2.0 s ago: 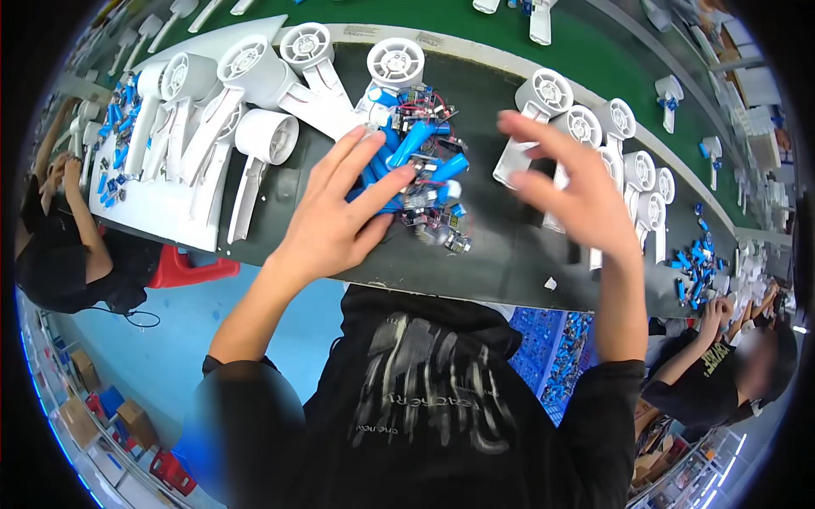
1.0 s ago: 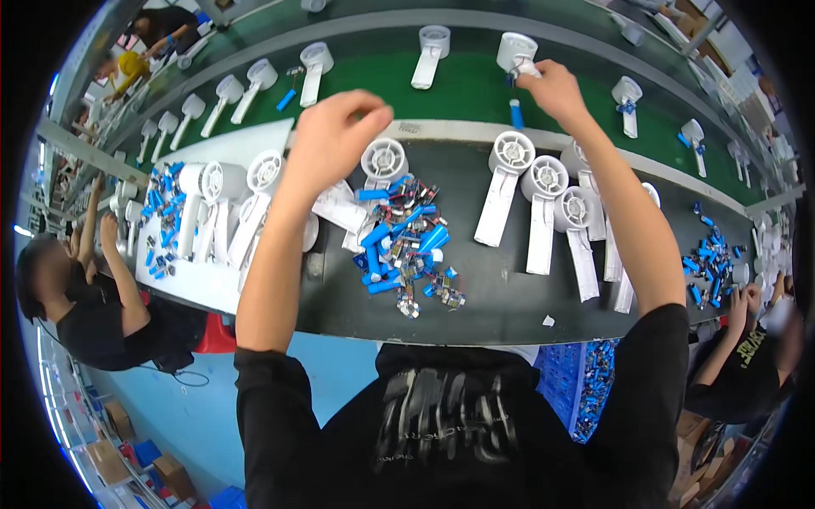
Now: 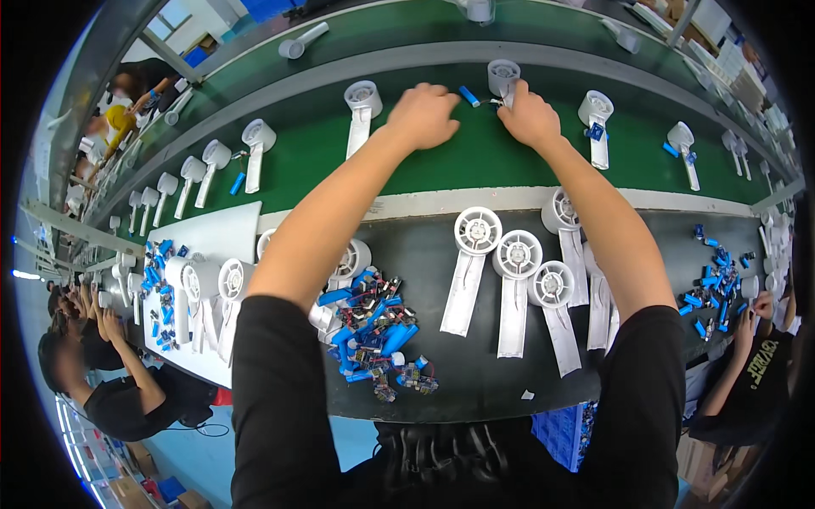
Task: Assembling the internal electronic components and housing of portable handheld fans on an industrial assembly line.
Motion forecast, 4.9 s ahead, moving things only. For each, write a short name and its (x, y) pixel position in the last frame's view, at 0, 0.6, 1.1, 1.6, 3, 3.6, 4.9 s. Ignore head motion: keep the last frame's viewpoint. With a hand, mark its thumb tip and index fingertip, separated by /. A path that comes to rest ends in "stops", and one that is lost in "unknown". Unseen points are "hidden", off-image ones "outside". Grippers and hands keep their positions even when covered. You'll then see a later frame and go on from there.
white fan housing: (504, 83) (477, 95) (409, 144) stops
white fan housing: (360, 115) (360, 115) (326, 134) (508, 366) (525, 363) (527, 361) (490, 401)
blue battery with circuit board: hidden hidden hidden hidden (336, 293) (324, 279) (432, 339)
left hand: (448, 119)/(446, 101) (448, 133)/(456, 123) (404, 330)/(398, 302) (358, 388)/(354, 380) (324, 300)/(318, 285) (287, 278)/(284, 265) (316, 306)/(308, 288)
right hand: (505, 110)/(519, 95) (480, 102)/(501, 83) (346, 143)/(366, 134) (518, 409)/(534, 361) (544, 360)/(548, 359) (546, 360)/(553, 357) (434, 315)/(411, 305)

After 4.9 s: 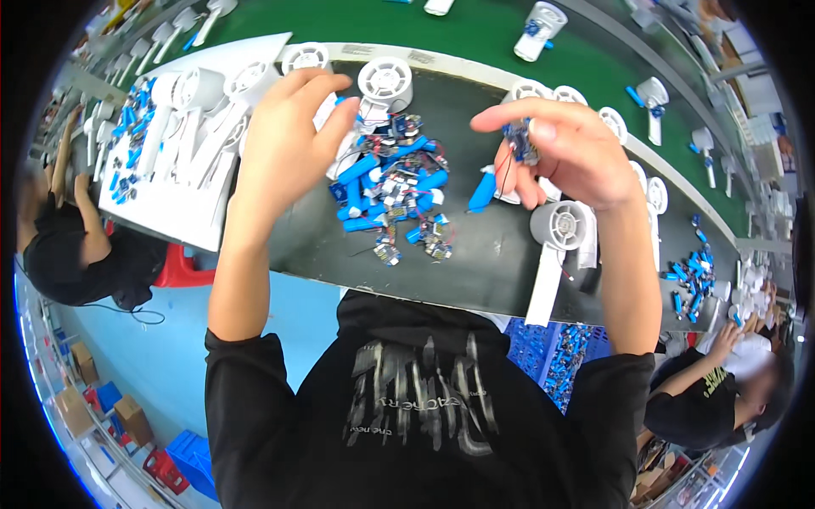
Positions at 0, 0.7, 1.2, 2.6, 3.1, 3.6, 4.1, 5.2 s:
white fan housing: (555, 252) (555, 252) (555, 247) (567, 240) (567, 237) (559, 244) (558, 240) (552, 244)
blue battery with circuit board: (506, 160) (535, 233) (510, 247) (519, 247) (520, 246) (524, 254) (524, 263) (524, 266)
left hand: (355, 106)/(348, 89) (542, 241)/(541, 220) (511, 245)/(513, 228) (521, 254)/(524, 233) (520, 254)/(524, 232) (523, 262)/(524, 243) (517, 265)/(525, 244) (517, 266)/(532, 244)
right hand: (533, 121)/(483, 124) (556, 211)/(541, 209) (553, 283)/(559, 268) (578, 251)/(585, 255) (578, 260)/(582, 252) (544, 270)/(552, 260) (539, 271)/(549, 254) (543, 279)/(548, 267)

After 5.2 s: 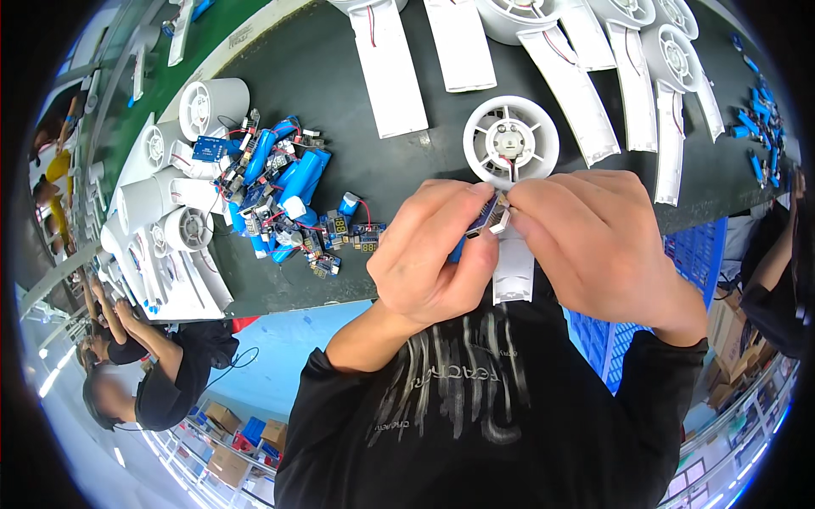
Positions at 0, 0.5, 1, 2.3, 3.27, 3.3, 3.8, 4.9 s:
white fan housing: (511, 172) (508, 178) (506, 182) (490, 179) (487, 189) (486, 189) (488, 170) outside
blue battery with circuit board: (484, 220) (481, 224) (482, 224) (498, 224) (494, 239) (494, 239) (493, 219) outside
left hand: (480, 218)/(478, 186) (477, 226)/(480, 192) (478, 230)/(476, 197) (486, 238)/(486, 197) (486, 248)/(483, 213) (485, 247)/(483, 212) (473, 226)/(479, 195) outside
right hand: (529, 223)/(525, 208) (511, 228)/(526, 222) (516, 236)/(524, 223) (514, 230)/(519, 215) (512, 241)/(519, 225) (512, 241)/(518, 225) (503, 230)/(516, 215) outside

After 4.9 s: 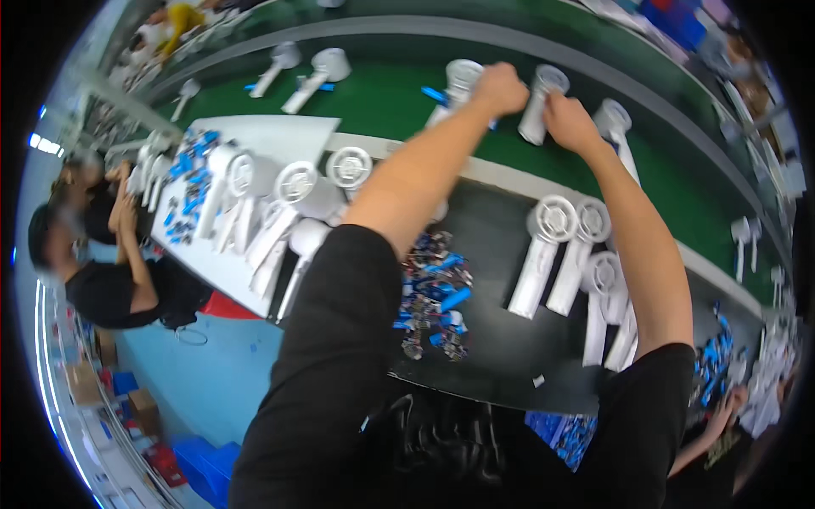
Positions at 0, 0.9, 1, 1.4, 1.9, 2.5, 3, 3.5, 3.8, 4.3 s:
white fan housing: (542, 102) (509, 142) (509, 142) (509, 142) (509, 142) (509, 142) (509, 142) (509, 142) (509, 142) hidden
white fan housing: (542, 251) (521, 285) (518, 294) (519, 292) (519, 292) (521, 297) (519, 305) (522, 303) (522, 304) (533, 308)
blue battery with circuit board: (493, 122) (455, 152) (455, 152) (455, 152) (455, 152) (455, 152) (455, 152) (455, 152) (455, 152) hidden
blue battery with circuit board: hidden hidden hidden hidden (480, 345) (459, 286) (461, 261) (489, 312) (488, 343) (506, 412)
left hand: (513, 87)/(506, 81) (454, 231)/(453, 218) (456, 231)/(456, 217) (467, 331)/(481, 302) (479, 357)/(482, 342) (449, 299)/(464, 273) (441, 244)/(464, 223) (463, 290)/(495, 283) (463, 309)/(499, 312) (499, 410)/(516, 409)
right hand: (543, 107)/(547, 98) (505, 364)/(522, 340) (504, 374)/(522, 348) (511, 343)/(515, 323) (514, 330)/(521, 323) (513, 321)/(521, 316) (516, 324)/(523, 319) (518, 323)/(523, 314) (521, 326)/(523, 315) (536, 330)/(536, 314)

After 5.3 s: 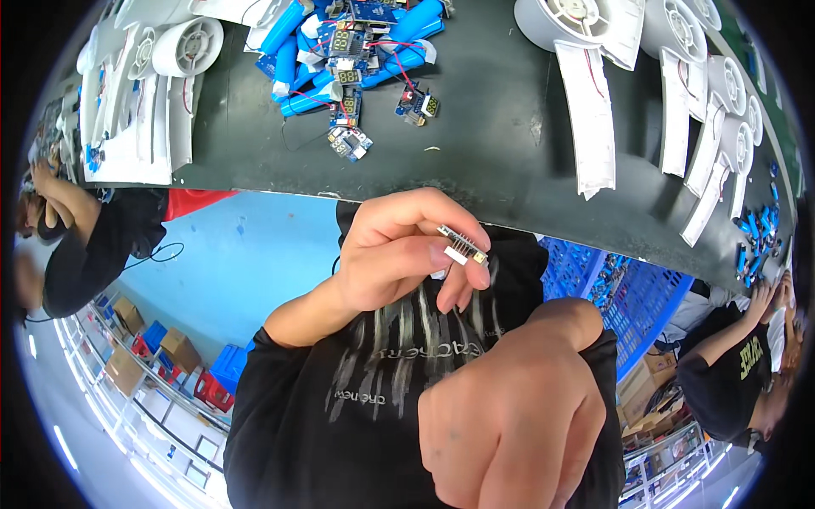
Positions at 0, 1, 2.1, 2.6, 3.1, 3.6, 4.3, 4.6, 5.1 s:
blue battery with circuit board: (463, 247) (495, 217) (376, 116) (398, 93) (437, 96) (477, 105) (493, 99) stops
left hand: (438, 256)/(479, 235) (488, 212)/(521, 188) (393, 44)/(414, 72) (413, 42)/(440, 39) (443, 63)/(467, 40) (482, 83)/(497, 49) (499, 153)/(502, 68) (501, 150)/(506, 72) (446, 151)/(461, 111)
right hand: outside (495, 276)/(514, 240) (560, 334)/(557, 331) (558, 335)/(554, 333) (682, 480)/(677, 477) (656, 497)/(648, 503) (615, 206)/(624, 203) (637, 211)/(644, 208) (504, 228)/(530, 197)

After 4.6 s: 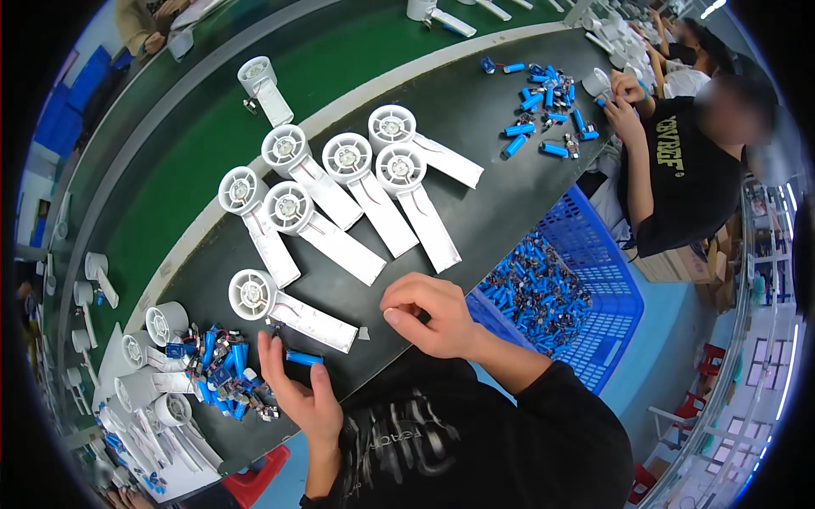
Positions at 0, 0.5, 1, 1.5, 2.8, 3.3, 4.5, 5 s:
white fan housing: hidden hidden hidden hidden (85, 325) (85, 325) (79, 343) (85, 338)
left hand: (314, 366)/(278, 339) (295, 390)/(281, 373) (263, 419)/(257, 409) outside (519, 318)/(524, 312) (478, 313)/(485, 307) (87, 372)/(85, 373) (91, 358)/(89, 360)
right hand: (390, 313)/(389, 308) (345, 396)/(332, 378) (310, 418)/(284, 393) (308, 405)/(291, 397) (87, 313)/(90, 306) (92, 319)/(91, 314) (559, 194)/(570, 188) (551, 222)/(541, 222)

